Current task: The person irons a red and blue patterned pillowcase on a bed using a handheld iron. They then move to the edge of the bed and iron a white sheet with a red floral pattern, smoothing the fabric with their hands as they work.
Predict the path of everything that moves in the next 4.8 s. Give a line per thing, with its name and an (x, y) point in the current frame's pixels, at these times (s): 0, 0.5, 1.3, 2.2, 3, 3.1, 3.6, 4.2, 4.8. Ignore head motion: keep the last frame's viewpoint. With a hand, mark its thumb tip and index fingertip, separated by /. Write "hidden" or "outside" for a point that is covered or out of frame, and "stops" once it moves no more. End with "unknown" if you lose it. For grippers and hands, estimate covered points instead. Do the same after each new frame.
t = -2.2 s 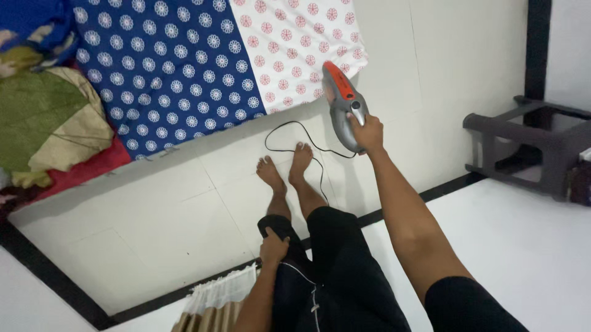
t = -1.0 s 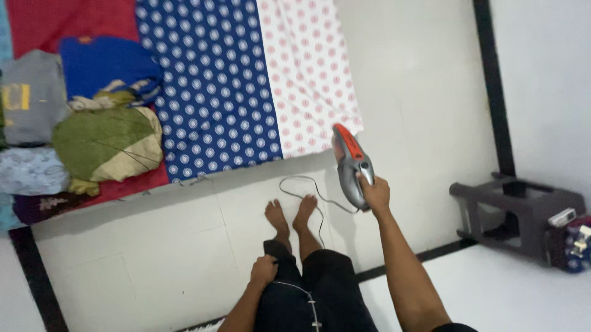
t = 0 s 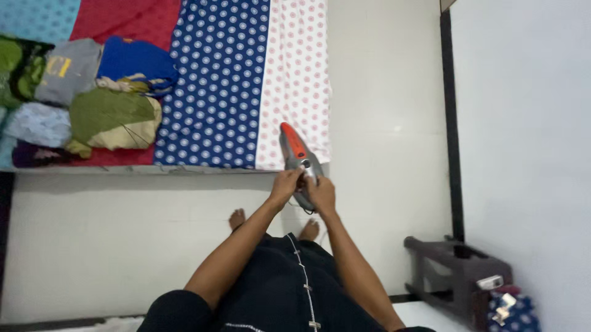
grey and orange handheld vacuum: (300, 164) (342, 149) (357, 84) outside outside outside outside outside outside
left hand: (303, 169)/(304, 182) (349, 163)/(347, 169) (365, 86)/(372, 107) (364, 53)/(368, 52) (396, 20)/(396, 19) (406, 11)/(406, 11) outside (457, 28)/(455, 29) (470, 20)/(468, 21)
right hand: (307, 177)/(313, 184) (350, 169)/(353, 170) (380, 99)/(383, 103) outside outside outside outside outside outside

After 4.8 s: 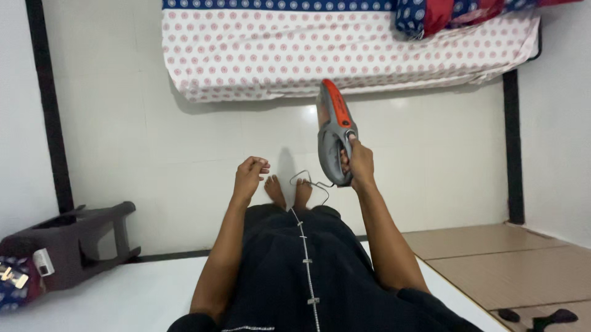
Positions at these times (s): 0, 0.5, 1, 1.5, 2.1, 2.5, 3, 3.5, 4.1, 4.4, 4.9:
grey and orange handheld vacuum: (337, 131) (320, 126) (255, 116) (221, 76) (184, 60) (159, 80) (179, 77) (168, 76) (175, 76) (187, 79) (187, 80)
left hand: (261, 159)/(266, 162) (242, 156)/(248, 158) (161, 133)/(167, 134) (115, 92)/(122, 96) (74, 70)/(81, 75) (94, 132)/(96, 135) (109, 170)/(110, 150) (107, 170)/(110, 151) (122, 164)/(124, 158) (163, 111)/(162, 114) (181, 80)/(178, 82)
right hand: (353, 134)/(344, 151) (335, 131)/(325, 147) (273, 123)/(262, 137) (237, 84)/(224, 99) (176, 79)/(182, 84) (156, 86)/(166, 97) (175, 81)/(184, 92) (165, 81)/(173, 95) (175, 83)/(183, 92) (182, 88)/(188, 98) (177, 91)/(182, 100)

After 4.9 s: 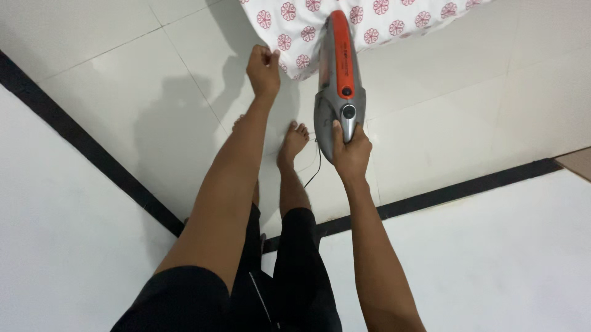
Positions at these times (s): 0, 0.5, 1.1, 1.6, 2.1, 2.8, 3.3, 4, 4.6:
grey and orange handheld vacuum: (340, 88) (334, 89) (335, 90) (339, 67) (327, 101) (326, 74) (347, 18) outside outside
left hand: (276, 52)/(269, 56) (276, 54)/(279, 50) (231, 90)/(226, 87) (260, 233)/(254, 219) (261, 252)/(249, 223) (248, 237)/(243, 215) (246, 198)/(242, 186) outside (325, 12)/outside
right hand: (335, 123)/(340, 130) (332, 121)/(334, 127) (330, 122)/(336, 130) (338, 92)/(342, 103) (332, 118)/(340, 129) (322, 90)/(335, 100) (345, 40)/(350, 59) outside outside

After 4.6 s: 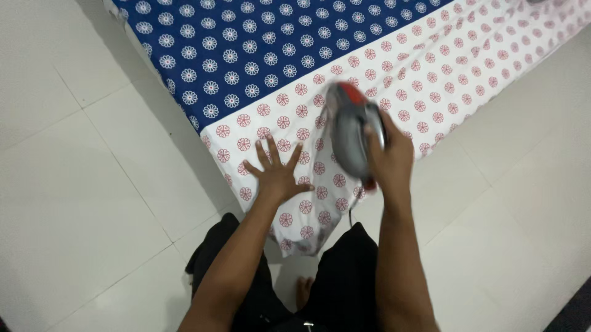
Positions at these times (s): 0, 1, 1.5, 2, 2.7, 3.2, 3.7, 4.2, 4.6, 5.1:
grey and orange handheld vacuum: (354, 130) (357, 148) (417, 144) (271, 110) (242, 126) (239, 135) (241, 140) (259, 156) (254, 151) (293, 183)
left hand: (314, 190)/(299, 143) (314, 194)/(298, 145) (312, 199)/(299, 148) (320, 219)/(321, 174) (235, 158)/(237, 152) (215, 128)/(211, 133) (203, 130)/(202, 134) (200, 134)/(200, 142) (208, 147)/(206, 152) (268, 266)/(266, 264)
right hand: (369, 124)/(378, 103) (373, 159)/(383, 138) (436, 149)/(444, 135) (278, 110)/(280, 82) (257, 130)/(257, 103) (252, 145)/(255, 116) (254, 157)/(260, 128) (278, 173)/(285, 145) (267, 170)/(273, 141) (299, 204)/(308, 204)

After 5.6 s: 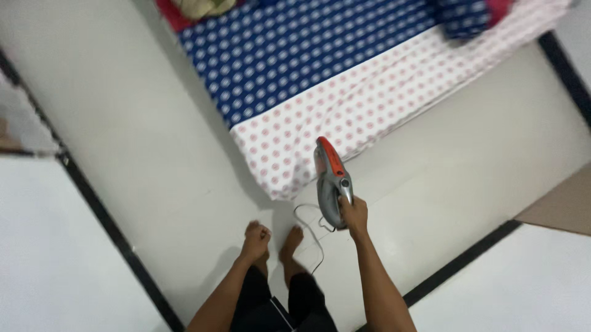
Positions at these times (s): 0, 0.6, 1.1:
grey and orange handheld vacuum: (333, 182) (480, 188) outside
left hand: (271, 230)/(270, 231) (354, 173)/(355, 166) (438, 100)/(442, 86)
right hand: (341, 198)/(341, 206) (506, 203)/(481, 215) outside

